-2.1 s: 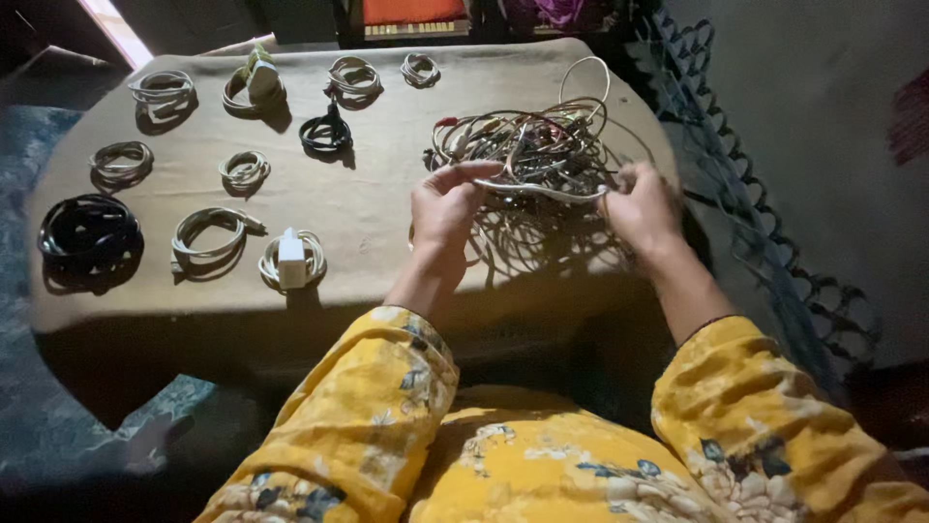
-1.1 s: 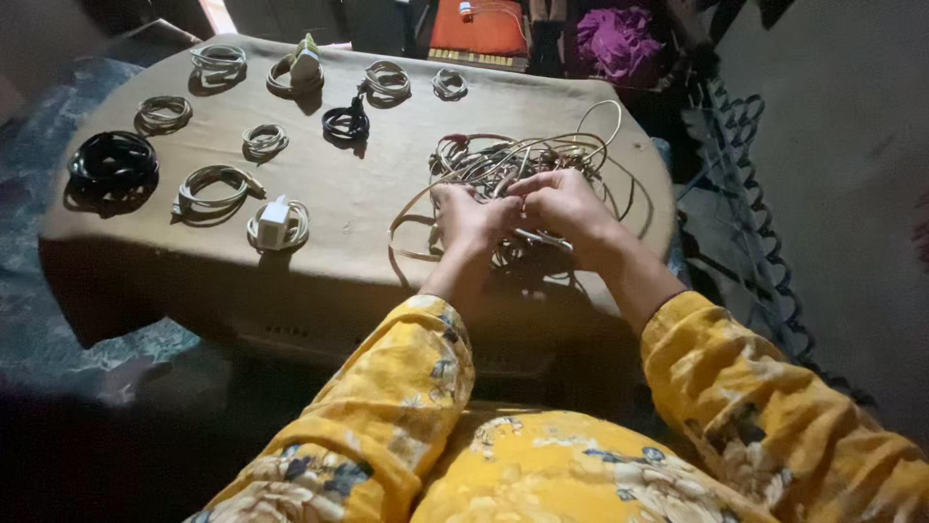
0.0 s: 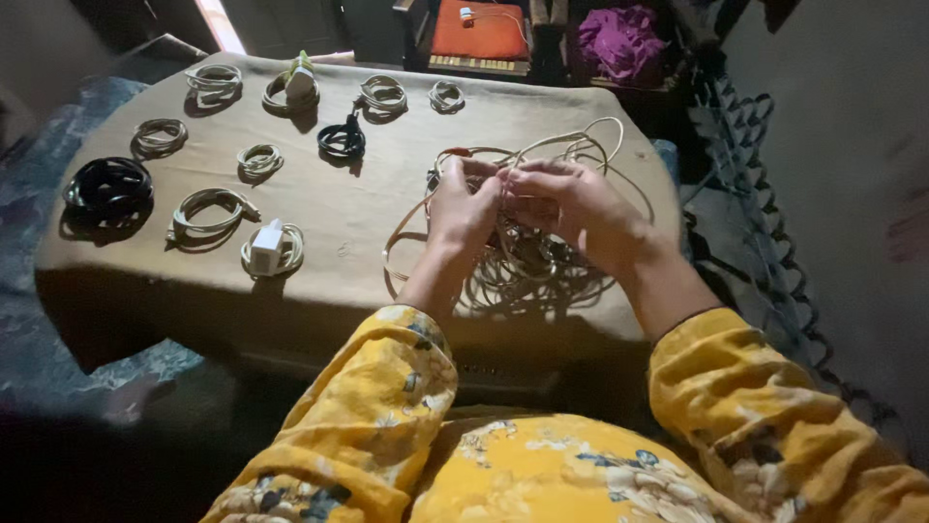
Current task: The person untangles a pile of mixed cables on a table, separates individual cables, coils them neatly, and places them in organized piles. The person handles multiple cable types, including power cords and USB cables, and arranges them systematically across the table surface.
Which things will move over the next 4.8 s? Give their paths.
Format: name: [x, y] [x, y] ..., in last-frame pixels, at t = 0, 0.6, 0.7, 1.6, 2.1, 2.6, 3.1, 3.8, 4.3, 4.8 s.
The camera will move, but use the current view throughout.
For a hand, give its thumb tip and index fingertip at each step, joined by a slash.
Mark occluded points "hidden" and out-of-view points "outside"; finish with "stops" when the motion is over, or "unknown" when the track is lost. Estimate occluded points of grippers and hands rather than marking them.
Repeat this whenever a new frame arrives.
white USB cable: [515, 218] [573, 159] [567, 163] [495, 203] [488, 233] [480, 79] [525, 156] [556, 174] [553, 166] [533, 156]
left hand: [497, 179]/[487, 173] [511, 206]/[509, 183] [520, 227]/[508, 203] [489, 210]/[477, 213] [444, 206]/[439, 205] [439, 133]/[458, 137] [543, 149]/[541, 171] [559, 158]/[589, 173] [537, 160]/[551, 169] [518, 142]/[539, 155]
right hand: [525, 168]/[509, 173] [662, 128]/[659, 122] [643, 136]/[641, 127] [509, 221]/[505, 207] [516, 236]/[509, 224] [571, 203]/[567, 203] [607, 170]/[617, 116] [585, 183]/[591, 147] [578, 172]/[581, 161] [574, 124]/[558, 151]

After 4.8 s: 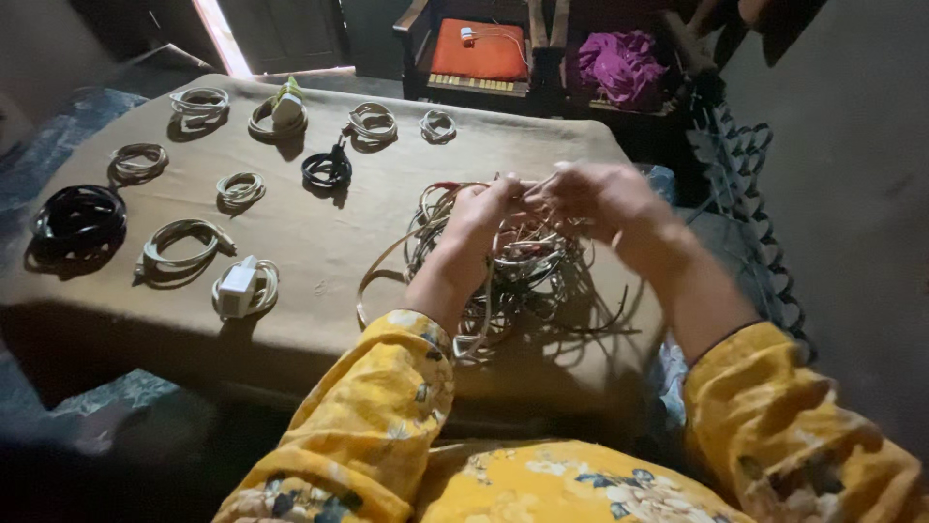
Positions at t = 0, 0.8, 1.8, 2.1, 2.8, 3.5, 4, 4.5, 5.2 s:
tangled pile of cables: [501, 259] [512, 264] [508, 261] [492, 258] [480, 255] [483, 252] [489, 255] [484, 253] [499, 250]
white USB cable: [525, 192] [574, 155] [513, 182] [509, 182] [509, 182] [535, 170] [628, 164] [651, 281] [576, 209]
left hand: [511, 178]/[532, 191] [482, 201]/[495, 215] [497, 185]/[464, 219] [580, 239]/[570, 234] [553, 246]/[532, 211] [565, 197]/[556, 203] [509, 206]/[501, 219] [521, 237]/[498, 220] [465, 234]/[455, 203]
right hand: [566, 164]/[551, 189] [722, 125]/[690, 127] [649, 214]/[638, 185] [591, 237]/[581, 233] [589, 208]/[586, 218] [589, 209]/[583, 195] [709, 157]/[715, 137] [663, 202]/[697, 175] [566, 219]/[561, 221]

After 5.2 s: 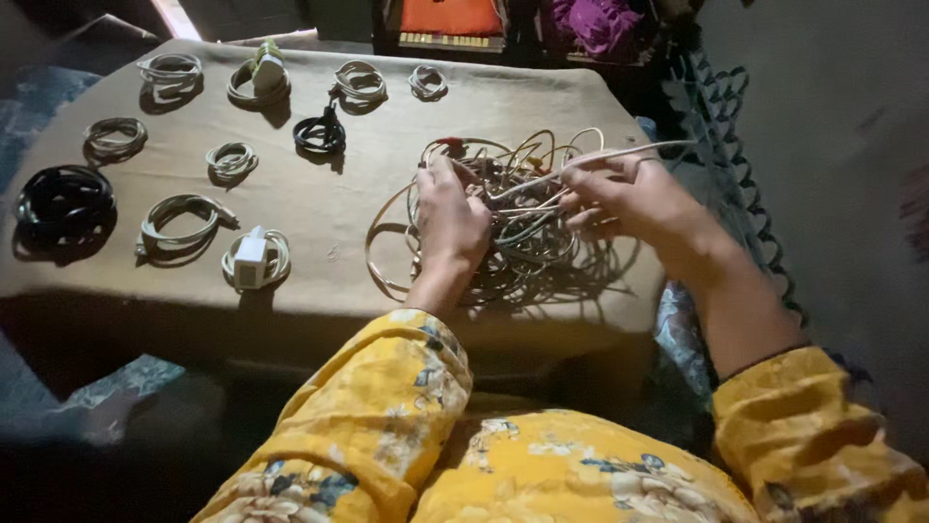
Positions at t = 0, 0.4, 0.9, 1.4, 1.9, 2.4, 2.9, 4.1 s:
tangled pile of cables: [501, 215] [495, 215] [499, 220] [503, 222] [515, 219] [518, 223] stops
white USB cable: [581, 166] [567, 191] [558, 188] [511, 185] [451, 179] [402, 166] [355, 203] [366, 219]
left hand: [465, 200]/[452, 169] [483, 216]/[476, 204] [484, 190]/[486, 205] [471, 168]/[484, 173] [402, 150]/[439, 150] [448, 143]/[478, 151] [556, 185]/[557, 191] [496, 155]/[489, 160]
right hand: [572, 177]/[564, 180] [520, 204]/[513, 207] [514, 200]/[503, 199] [523, 170]/[529, 190] [580, 196]/[587, 192] [568, 183]/[564, 202] [562, 169]/[557, 183] [561, 183]/[559, 181]

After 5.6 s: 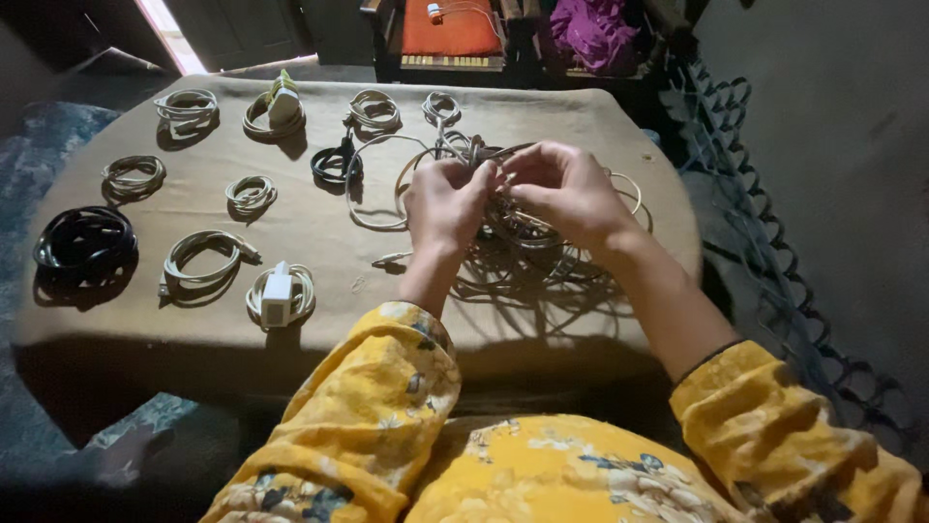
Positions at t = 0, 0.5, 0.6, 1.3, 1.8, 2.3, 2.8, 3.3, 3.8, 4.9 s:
tangled pile of cables: [515, 211] [514, 202] [510, 203] [502, 213] [512, 206] [498, 209] [518, 214] [519, 208] [516, 203] [492, 206]
white USB cable: [392, 182] [376, 220] [379, 220] [375, 239] [579, 152] [528, 140] [627, 221] [518, 263] [623, 192] [533, 185]
left hand: [492, 162]/[485, 176] [411, 163]/[431, 170] [424, 160]/[440, 172] [451, 190]/[452, 210] [477, 210]/[452, 214] [489, 217]/[473, 221] [489, 218]/[470, 216] [494, 200]/[473, 192] [457, 189]/[437, 179] [350, 169]/[368, 156]
right hand: [510, 191]/[502, 171] [729, 200]/[699, 202] [693, 192]/[676, 193] [529, 175]/[518, 188] [614, 173]/[605, 148] [513, 173]/[538, 132] [699, 82]/[702, 114] [501, 188]/[481, 229] [665, 119]/[637, 120] [574, 182]/[583, 183]

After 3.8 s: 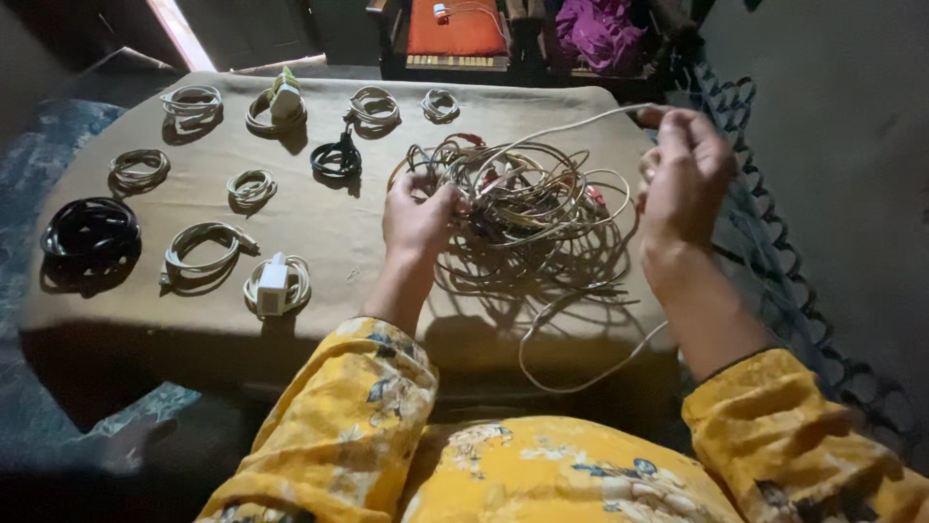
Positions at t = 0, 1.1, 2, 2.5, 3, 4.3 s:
tangled pile of cables: [515, 200] [483, 201] stops
white USB cable: [624, 189] [533, 182] [503, 229] [461, 177] [485, 236] [452, 259]
left hand: [457, 186]/[437, 176] [349, 166]/[367, 153] [482, 201]/[518, 211] [379, 181]/[408, 154] [464, 167]/[476, 177] [437, 221]/[459, 231]
right hand: [667, 114]/[639, 116] [574, 179]/[583, 180] [531, 182]/[541, 198] [549, 191]/[557, 195] [480, 240]/[492, 264] [486, 231]/[485, 237]

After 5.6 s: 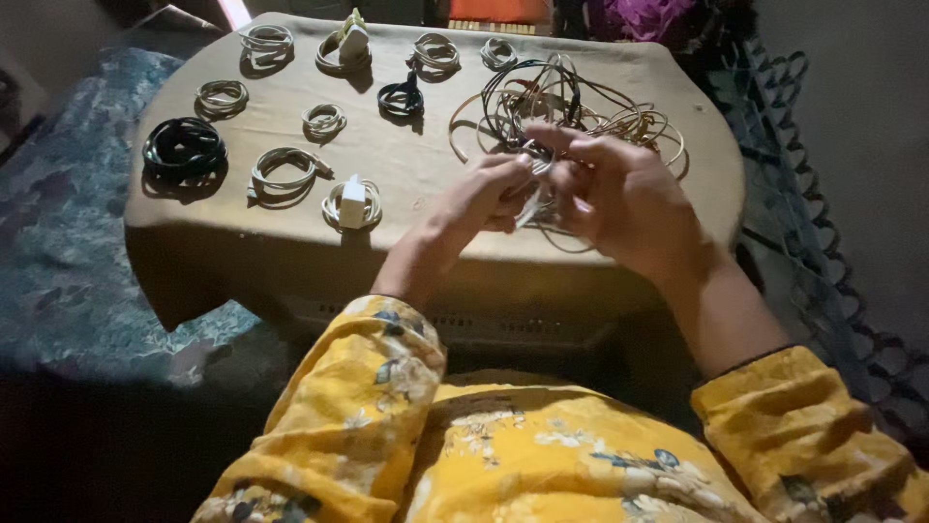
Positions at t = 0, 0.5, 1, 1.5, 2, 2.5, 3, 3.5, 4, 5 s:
white USB cable: [533, 182] [513, 157] [508, 169] [506, 188] [520, 190] [517, 181] [509, 167] [509, 158] [523, 165] [529, 147]
left hand: [523, 154]/[543, 168] [442, 103]/[503, 89] [465, 123]/[508, 99] [500, 153]/[510, 165] [503, 161]/[515, 173] [504, 139]/[528, 164] [484, 129]/[510, 154] [483, 117]/[504, 139] [485, 120]/[505, 143] [486, 127]/[502, 148]
right hand: [587, 139]/[533, 131] [544, 172]/[531, 178] [525, 194]/[506, 191] [555, 158]/[546, 133] [543, 176]/[524, 170] [559, 162]/[529, 159] [535, 158]/[554, 149] [543, 129]/[537, 157] [554, 160]/[537, 180] [563, 148]/[557, 152]

